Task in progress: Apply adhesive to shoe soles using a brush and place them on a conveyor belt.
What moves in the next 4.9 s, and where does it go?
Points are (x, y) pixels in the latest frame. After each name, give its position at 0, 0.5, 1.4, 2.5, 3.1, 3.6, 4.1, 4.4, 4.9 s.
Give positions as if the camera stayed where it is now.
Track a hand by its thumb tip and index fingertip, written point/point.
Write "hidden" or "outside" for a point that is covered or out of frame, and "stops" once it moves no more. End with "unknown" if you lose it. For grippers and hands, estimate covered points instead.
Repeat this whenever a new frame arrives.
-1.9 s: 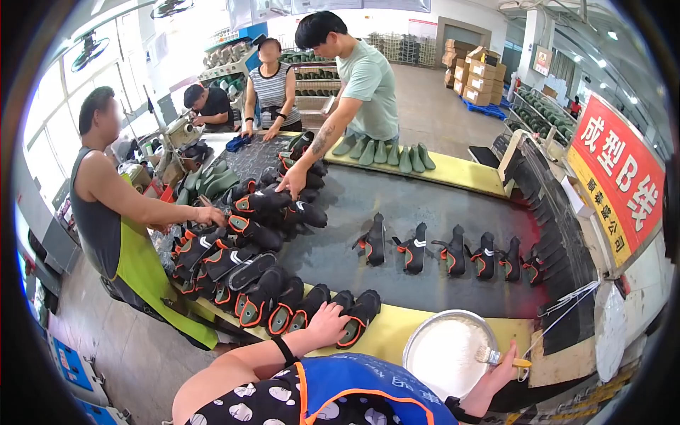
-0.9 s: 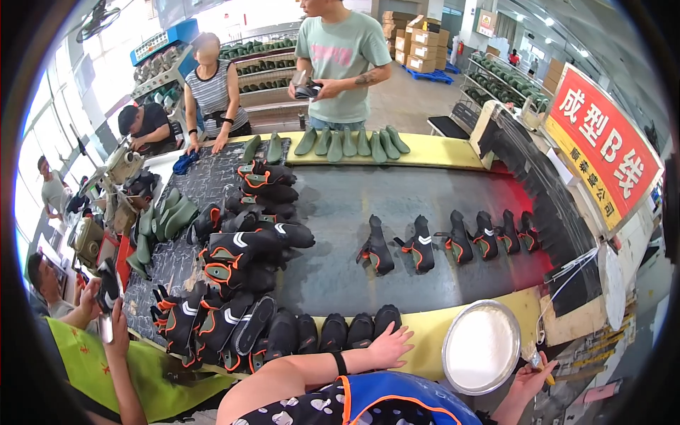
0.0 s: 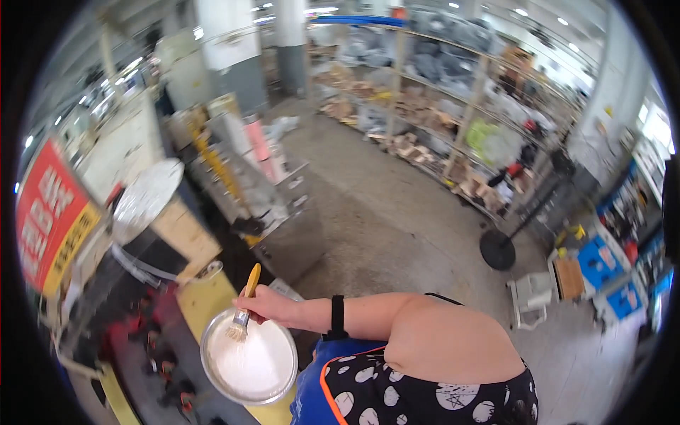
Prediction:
yellow-handled brush: (245, 303) (280, 258) (225, 311) (229, 319) (238, 327) (251, 351) (225, 339) (241, 379) (231, 367)
black shoe with orange trim: outside outside outside (294, 422) outside outside (269, 413) (269, 410) (274, 411)
left hand: (295, 407)/(283, 406) (287, 400)/(276, 399) outside outside (301, 419)/outside outside (265, 424)/(259, 413) (263, 415)/(258, 403) (264, 424)/(263, 405)
right hand: (234, 302)/(242, 307) (273, 250)/(276, 257) (215, 309)/(218, 311) (221, 319)/(224, 321) (234, 331)/(236, 330) (254, 357)/(252, 349) (226, 348)/(224, 347) (246, 385)/(237, 387) (234, 376)/(227, 374)

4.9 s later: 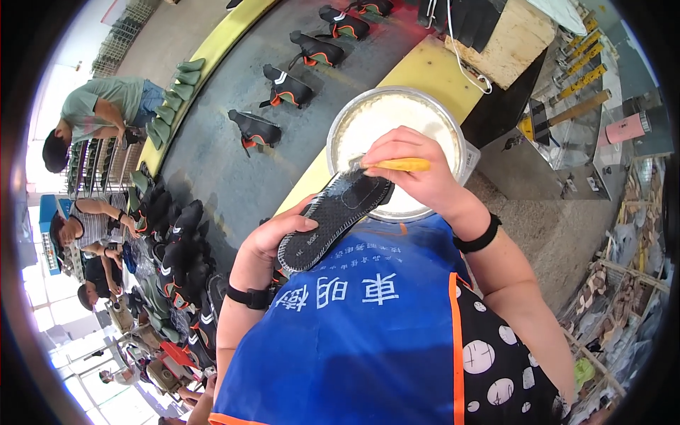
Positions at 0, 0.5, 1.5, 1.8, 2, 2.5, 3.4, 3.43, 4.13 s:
yellow-handled brush: (391, 165) (408, 149) (401, 175) (377, 196) (373, 192) (362, 138) (413, 132) (414, 133) (360, 126)
black shoe with orange trim: (334, 218) (331, 214) (325, 200) (325, 200) (325, 200) (314, 214) (246, 156) (245, 152) (252, 134)
left hand: (311, 221)/(337, 201) (308, 232)/(328, 196) (312, 229)/(310, 182) (313, 227)/(311, 183) (310, 227)/(310, 182) (285, 234)/(311, 203) (246, 156)/(231, 160) (249, 154)/(231, 158) (222, 230)/(214, 226)
right hand: (376, 170)/(376, 161) (394, 150)/(402, 152) (381, 173)/(394, 179) (356, 193)/(374, 198) (353, 195)/(370, 201) (343, 149)/(353, 140) (407, 127)/(411, 126) (407, 129)/(411, 127) (354, 124)/(357, 120)

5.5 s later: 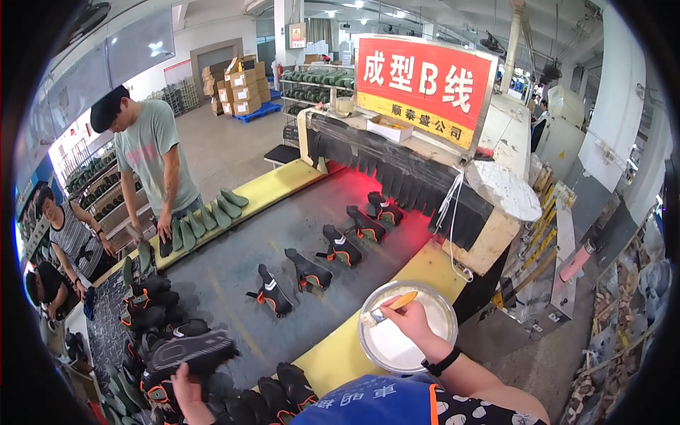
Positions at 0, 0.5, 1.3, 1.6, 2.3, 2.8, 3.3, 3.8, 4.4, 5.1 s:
yellow-handled brush: (390, 307) (416, 320) (430, 318) (417, 334) (427, 321) (422, 314) (412, 334) (423, 308) (403, 311) (417, 318)
black shoe with orange trim: (191, 354) (314, 373) (359, 364) (362, 368) (359, 369) (362, 359) (362, 347) (367, 349) (353, 346) (265, 300)
left hand: (181, 365)/(180, 353) (292, 354)/(317, 358) (363, 335)/(375, 344) (372, 337)/(382, 349) (369, 339)/(382, 348) (370, 333)/(379, 340) (371, 329)/(372, 323) (381, 342)/(377, 326) (361, 346)/(357, 322) (269, 296)/(250, 290)
right hand: (383, 311)/(384, 308) (410, 322)/(415, 320) (425, 321)/(425, 316) (413, 340)/(414, 335) (419, 323)/(422, 322) (416, 313)/(421, 317) (404, 331)/(410, 334) (416, 307)/(421, 308) (394, 311)/(398, 312) (411, 316)/(415, 317)

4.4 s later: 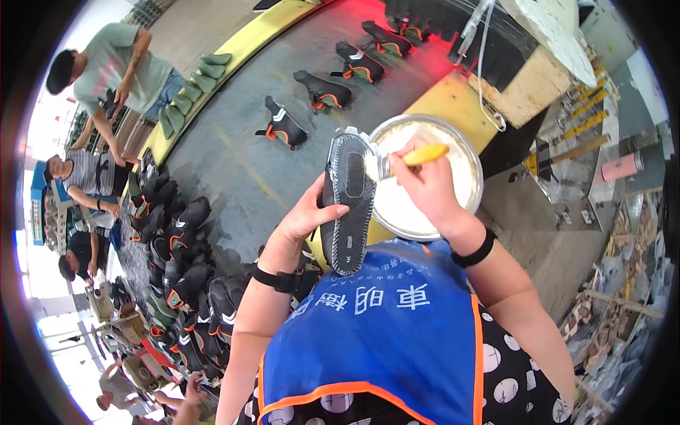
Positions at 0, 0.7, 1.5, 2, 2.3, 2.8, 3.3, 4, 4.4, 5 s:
yellow-handled brush: (406, 159) (430, 170) (408, 169) (446, 178) (439, 181) (438, 181) (452, 175) (433, 183) (434, 175) (452, 169)
black shoe with orange trim: (348, 202) (251, 149) (265, 139) stops
black shoe with orange trim: hidden (286, 248) (292, 241) (316, 237) (309, 237) (312, 240) (374, 226) (386, 220) (390, 227) (390, 227)
left hand: (347, 209)/(348, 171) (263, 150)/(244, 149) (335, 261)/(312, 239) (317, 255)/(310, 236) (324, 251)/(286, 243) (310, 246)/(308, 234) (352, 236)/(358, 212) (361, 225)/(363, 206) (354, 229)/(368, 210) (352, 235)/(363, 204)
right hand: (391, 159)/(398, 161) (422, 165)/(427, 167) (399, 166)/(404, 167) (435, 175)/(440, 178) (431, 182)/(437, 182) (429, 182)/(435, 180) (445, 173)/(450, 170) (426, 191)/(426, 183) (426, 184)/(430, 178) (440, 167)/(445, 172)

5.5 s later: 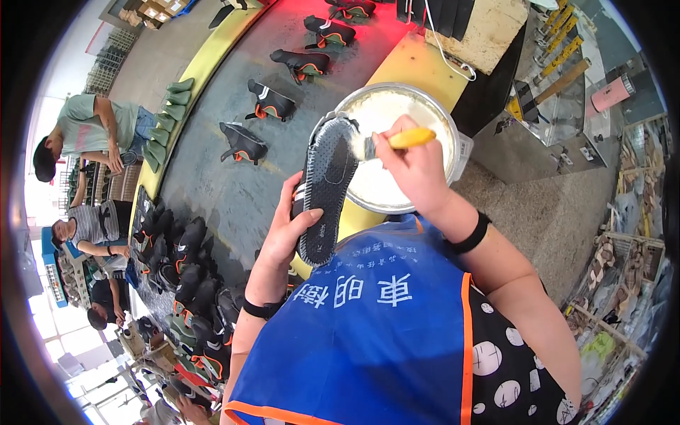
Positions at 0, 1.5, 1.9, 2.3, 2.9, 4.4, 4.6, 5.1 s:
yellow-handled brush: (393, 141) (348, 126) (377, 110) (393, 109) (316, 113) (403, 152) (408, 145) (421, 139)
black shoe with orange trim: (325, 190) (316, 210) (259, 209) (238, 173) (242, 159) stops
black shoe with orange trim: (187, 287) (187, 287) (187, 287) (187, 287) (181, 296) (304, 212) (306, 213) (283, 211)
left hand: (318, 212)/(311, 174) (294, 219)/(312, 191) (254, 213)/(255, 206) (247, 173)/(226, 179) (194, 271)/(190, 268) (323, 234)/(296, 222) (328, 231)/(286, 222) (278, 226)/(296, 216)
right hand: (375, 138)/(388, 145) (339, 139)/(340, 133) (368, 109)/(370, 110) (386, 107)/(390, 107) (309, 115)/(314, 116) (395, 157)/(404, 152) (397, 152)/(405, 149) (411, 142)/(417, 139)

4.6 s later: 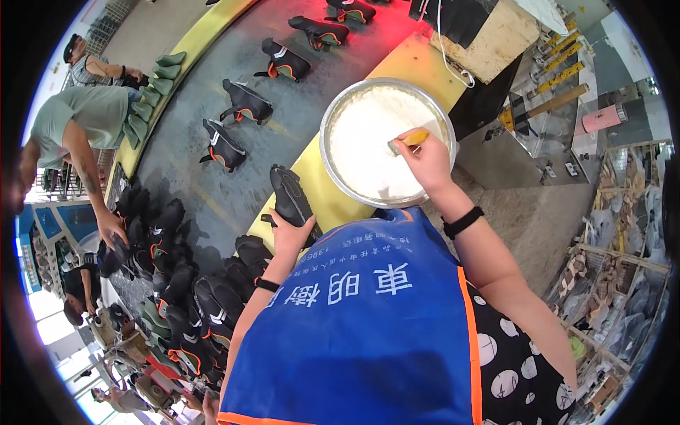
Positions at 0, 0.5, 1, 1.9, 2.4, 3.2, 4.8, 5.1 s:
yellow-handled brush: (407, 141) (421, 137) (397, 173) (413, 142) (401, 152) (377, 138) (413, 110) (402, 95)
black shoe with orange trim: (292, 202) (275, 198) (340, 203) (347, 204) (334, 187) (328, 208) (255, 198) (237, 206)
left hand: (313, 222)/(269, 210) (266, 213)/(285, 205) (320, 217)/(329, 186) (315, 227)/(330, 184) (314, 213)/(316, 166) (298, 218)/(326, 201) (262, 208)/(291, 189) (248, 208)/(253, 201)
right hand: (395, 148)/(404, 145) (411, 139)/(417, 137) (387, 178)/(389, 165) (401, 141)/(409, 144) (386, 146)/(398, 156) (367, 133)/(376, 131) (395, 102)/(403, 112) (399, 85)/(402, 93)

